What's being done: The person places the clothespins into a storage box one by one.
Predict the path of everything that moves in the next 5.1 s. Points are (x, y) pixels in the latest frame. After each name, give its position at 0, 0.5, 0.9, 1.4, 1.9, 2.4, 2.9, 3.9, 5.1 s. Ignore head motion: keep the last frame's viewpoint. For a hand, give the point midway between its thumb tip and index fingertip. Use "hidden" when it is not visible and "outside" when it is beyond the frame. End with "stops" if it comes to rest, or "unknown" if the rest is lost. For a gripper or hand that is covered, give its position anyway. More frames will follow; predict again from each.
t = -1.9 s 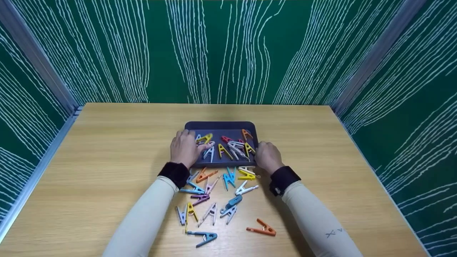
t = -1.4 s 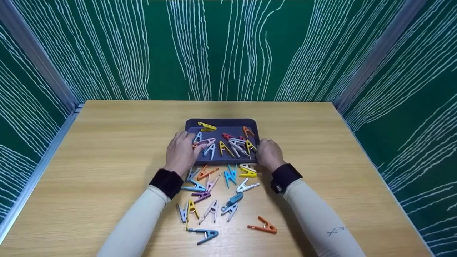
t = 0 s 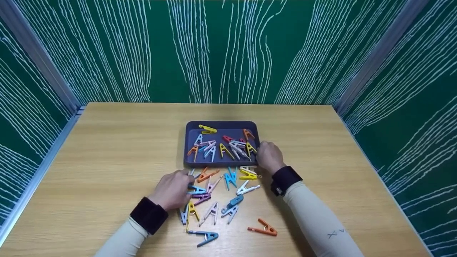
sky blue clothespin: (197, 190) (201, 178) (212, 153) (216, 143) (218, 149) stops
purple clothespin: (202, 198) (202, 198) (202, 198) (202, 198) (202, 198) (202, 198) (205, 198) (209, 185) (217, 138)
left hand: (200, 189) (207, 180) (218, 155) (225, 137) (221, 145) (209, 171) (209, 201) (211, 189) (229, 134)

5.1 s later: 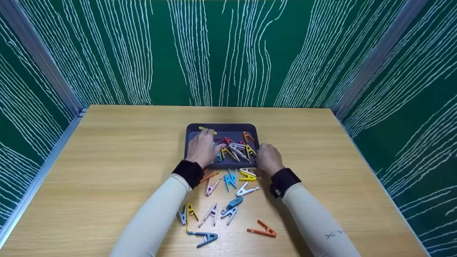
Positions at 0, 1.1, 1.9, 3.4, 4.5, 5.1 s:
white clothespin: (245, 190) (245, 190) (245, 190) (247, 155) (238, 134) (238, 134)
left hand: (228, 136) (197, 150) stops
right hand: (269, 151) (270, 151) (272, 149) (260, 160) (259, 139) (255, 167)

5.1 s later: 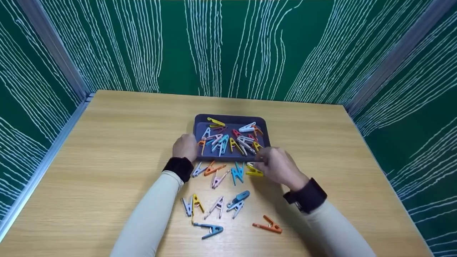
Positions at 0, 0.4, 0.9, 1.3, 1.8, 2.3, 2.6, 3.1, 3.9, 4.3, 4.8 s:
teal clothespin: (241, 197) (241, 197) (243, 202) (252, 193) (257, 183) (260, 186) (260, 186) (257, 153) (247, 134) stops
right hand: (264, 162) (251, 191) (260, 200) (269, 193) (262, 197) (274, 191) (277, 189) (270, 158) (269, 136) (270, 143) (256, 183)

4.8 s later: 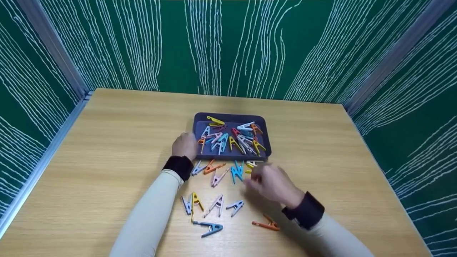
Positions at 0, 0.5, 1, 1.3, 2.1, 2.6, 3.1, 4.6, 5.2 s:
pale blue clothespin: (237, 206) (235, 206) (235, 206) (241, 196) (243, 187) (245, 174) (241, 139) (236, 149) (236, 149)
right hand: (256, 182) (248, 211) (249, 211) (256, 203) (259, 190) (260, 177) (258, 139) (272, 214) (272, 219)

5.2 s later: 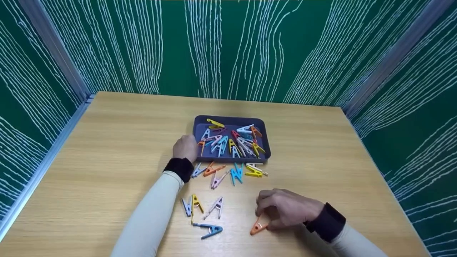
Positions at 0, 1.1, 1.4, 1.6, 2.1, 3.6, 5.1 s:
large orange clothespin: (260, 225) (261, 138) (258, 142) stops
pale blue clothespin: (188, 207) (188, 207) (188, 207) (188, 207) (188, 207) (185, 208) (209, 150)
left hand: (202, 141) (203, 142) (202, 141) (202, 141) (203, 142) (188, 204) (216, 152)
right hand: (272, 220) (273, 142) (277, 142) (276, 145) (275, 148) stops

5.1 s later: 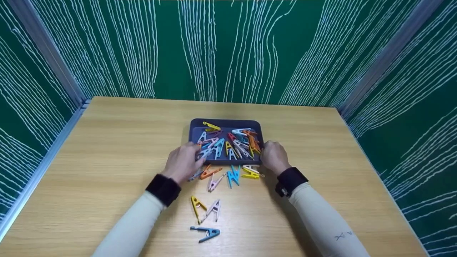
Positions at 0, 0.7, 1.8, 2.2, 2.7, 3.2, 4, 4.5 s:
pale blue clothespin: (206, 153) (223, 141) stops
pale blue clothespin: (194, 176) hidden (194, 178) (195, 181) (195, 176) (204, 147) (203, 135) (198, 134)
left hand: (213, 155) (224, 135) (195, 172) (197, 175) (198, 178) (208, 152) (215, 132) (216, 155)

